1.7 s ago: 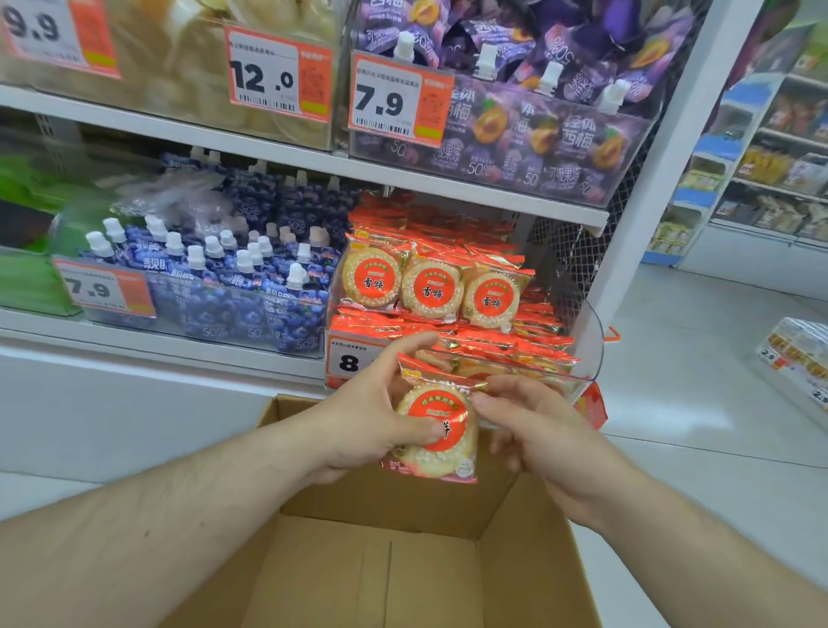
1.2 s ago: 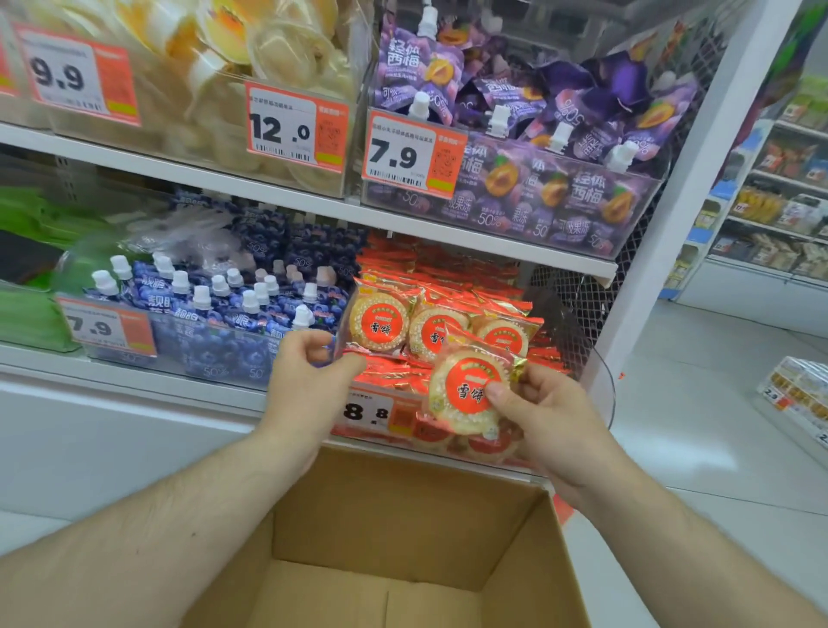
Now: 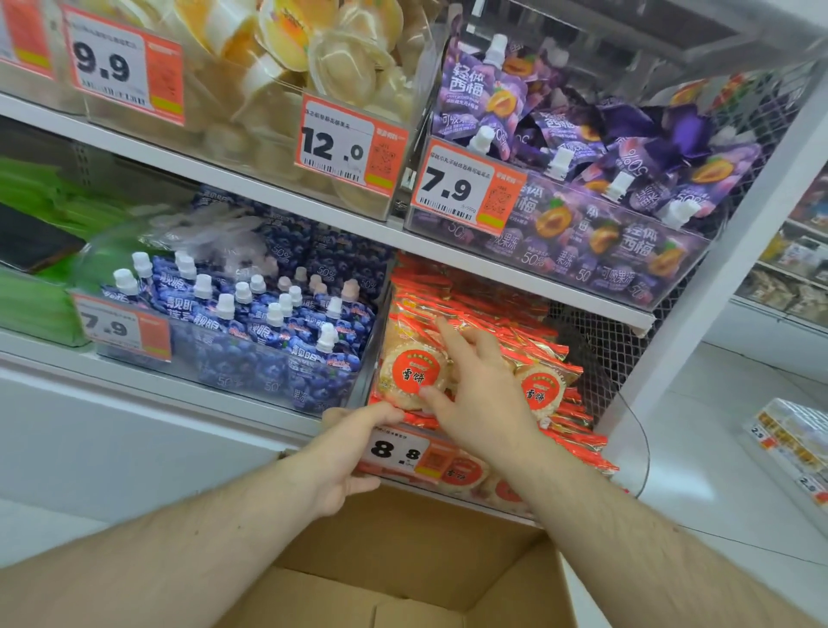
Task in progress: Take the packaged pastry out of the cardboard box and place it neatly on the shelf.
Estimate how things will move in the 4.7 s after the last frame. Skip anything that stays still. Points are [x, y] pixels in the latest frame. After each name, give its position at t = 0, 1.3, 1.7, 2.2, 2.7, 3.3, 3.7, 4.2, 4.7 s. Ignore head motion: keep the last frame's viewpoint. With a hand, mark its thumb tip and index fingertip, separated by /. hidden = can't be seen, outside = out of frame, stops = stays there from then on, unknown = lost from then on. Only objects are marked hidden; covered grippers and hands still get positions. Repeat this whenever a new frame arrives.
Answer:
round pastry in red and clear wrapper: hidden hidden [486, 404] [486, 404] [486, 404] [465, 401] [476, 423] [482, 393] [482, 393]
left hand: [406, 414]/[378, 414] [419, 386]/[388, 297] [423, 397]/[398, 307] [425, 395]/[405, 307] [423, 394]/[403, 304] [425, 392]/[419, 318] [483, 379]/[470, 314] [487, 370]/[464, 321] [480, 369]/[460, 323]
right hand: [419, 382]/[439, 307] [372, 352]/[401, 311] [384, 289]/[414, 284] [373, 278]/[397, 302] [388, 268]/[413, 271] [461, 386]/[463, 323] [468, 397]/[460, 328] [452, 300]/[460, 312] [471, 308]/[487, 291]

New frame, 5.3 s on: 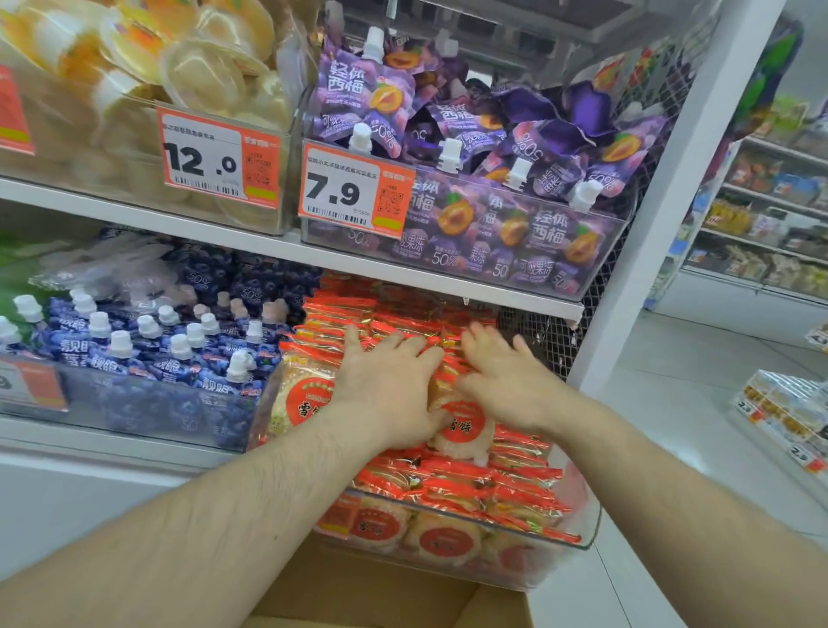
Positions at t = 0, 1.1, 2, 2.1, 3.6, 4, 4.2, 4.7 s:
clear plastic pastry bin with 8.8 price tag: [427, 479] [424, 476] [420, 456] [421, 456] [420, 395] [420, 411] [420, 410] [424, 426]
left hand: [461, 405]/[444, 338] [458, 401]/[437, 326] [307, 440]/[286, 427] [307, 443]/[286, 428] [300, 425]/[278, 420] [316, 448]/[295, 427] [315, 460]/[297, 434] outside
right hand: [454, 372]/[463, 324] [456, 566]/[495, 431] [326, 559]/[367, 439] [306, 567]/[348, 452] [480, 429]/[480, 416] [474, 449]/[475, 436] [476, 452]/[475, 437] outside/[413, 621]

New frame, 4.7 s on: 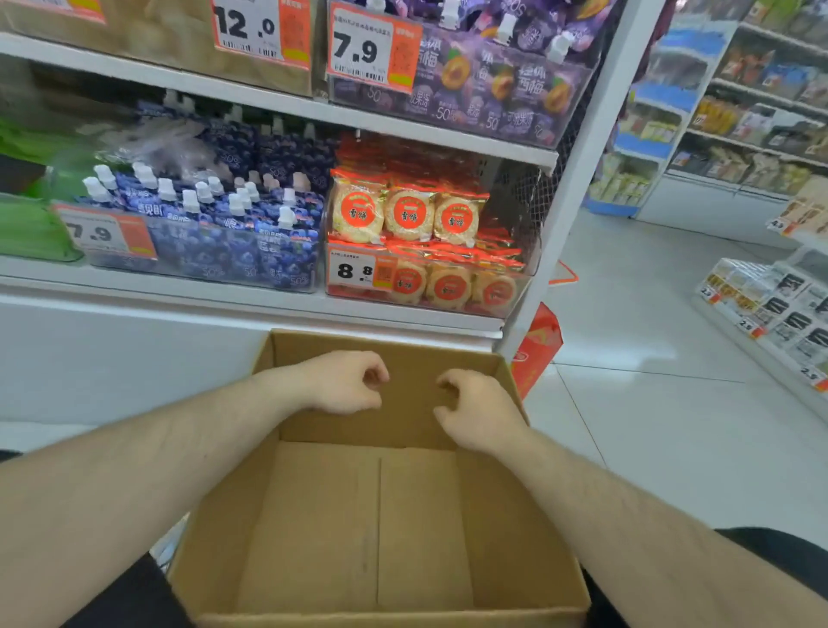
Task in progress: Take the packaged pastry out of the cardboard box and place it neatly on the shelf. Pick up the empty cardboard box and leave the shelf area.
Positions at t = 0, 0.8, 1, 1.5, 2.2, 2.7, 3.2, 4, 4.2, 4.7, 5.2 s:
open brown cardboard box: [382, 486] [382, 486] [382, 486] [369, 529] [734, 579] outside outside outside outside outside outside
left hand: [379, 400]/[386, 380] [356, 459]/[364, 459] [355, 504]/[360, 505] outside/[330, 614] [800, 445]/outside outside outside outside outside outside outside
right hand: [437, 407]/[435, 379] [381, 477]/[382, 475] [391, 476]/[399, 490] outside outside outside outside unknown

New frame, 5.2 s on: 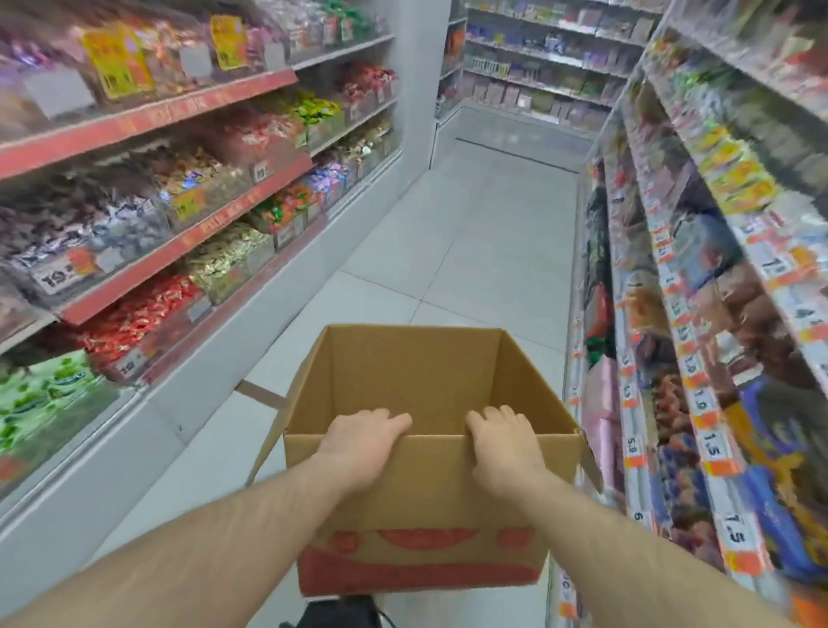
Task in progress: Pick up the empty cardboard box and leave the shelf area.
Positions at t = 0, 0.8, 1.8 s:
open brown cardboard box: [420, 447] [337, 276] [311, 314]
left hand: [378, 438]/[400, 432] [328, 302]/[339, 291] [339, 338]/[332, 332]
right hand: [487, 448]/[471, 426] [376, 274]/[365, 272] [359, 315]/[347, 316]

